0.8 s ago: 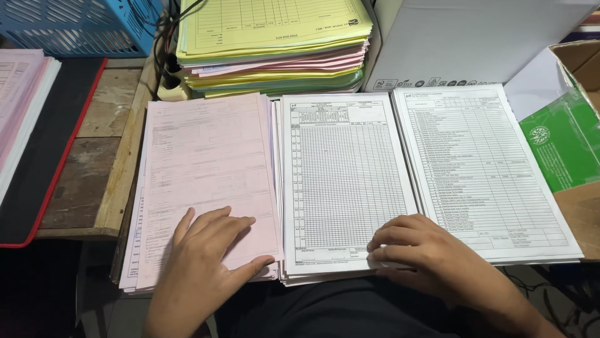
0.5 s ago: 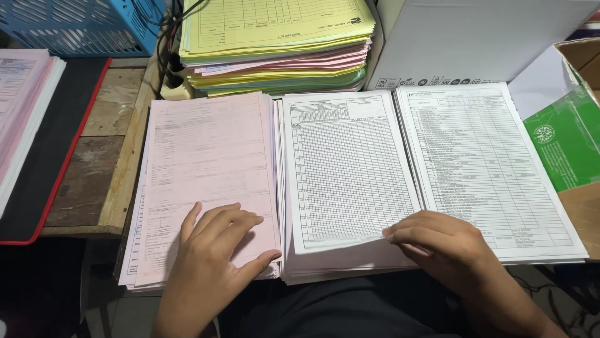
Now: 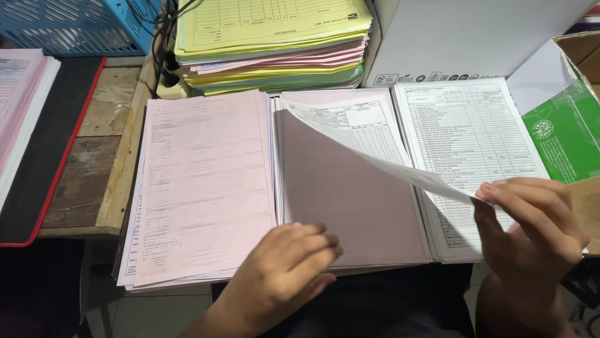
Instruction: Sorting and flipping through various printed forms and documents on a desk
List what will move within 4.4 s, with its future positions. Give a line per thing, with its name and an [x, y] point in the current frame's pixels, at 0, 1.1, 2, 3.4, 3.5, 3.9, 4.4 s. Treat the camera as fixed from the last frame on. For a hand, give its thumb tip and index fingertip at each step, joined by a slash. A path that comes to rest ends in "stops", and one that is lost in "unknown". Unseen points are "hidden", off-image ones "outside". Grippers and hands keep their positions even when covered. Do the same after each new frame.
white form with dense grid: [367, 150] [482, 159] [474, 166] stops
blank pink sheet: [343, 186] [349, 174] [284, 191] [211, 178] stops
left hand: [335, 271]/[335, 246] [353, 263]/[361, 257] [298, 275]/[309, 276] [201, 255]/[220, 239] [209, 251]/[225, 236] [309, 247]/[283, 229] [313, 250]/[287, 232]
right hand: [474, 196]/[481, 196] [568, 225]/[555, 203] [485, 240]/[492, 195] [427, 255]/[425, 230] [414, 260]/[411, 238] [368, 279]/[357, 262] [383, 261]/[375, 253]

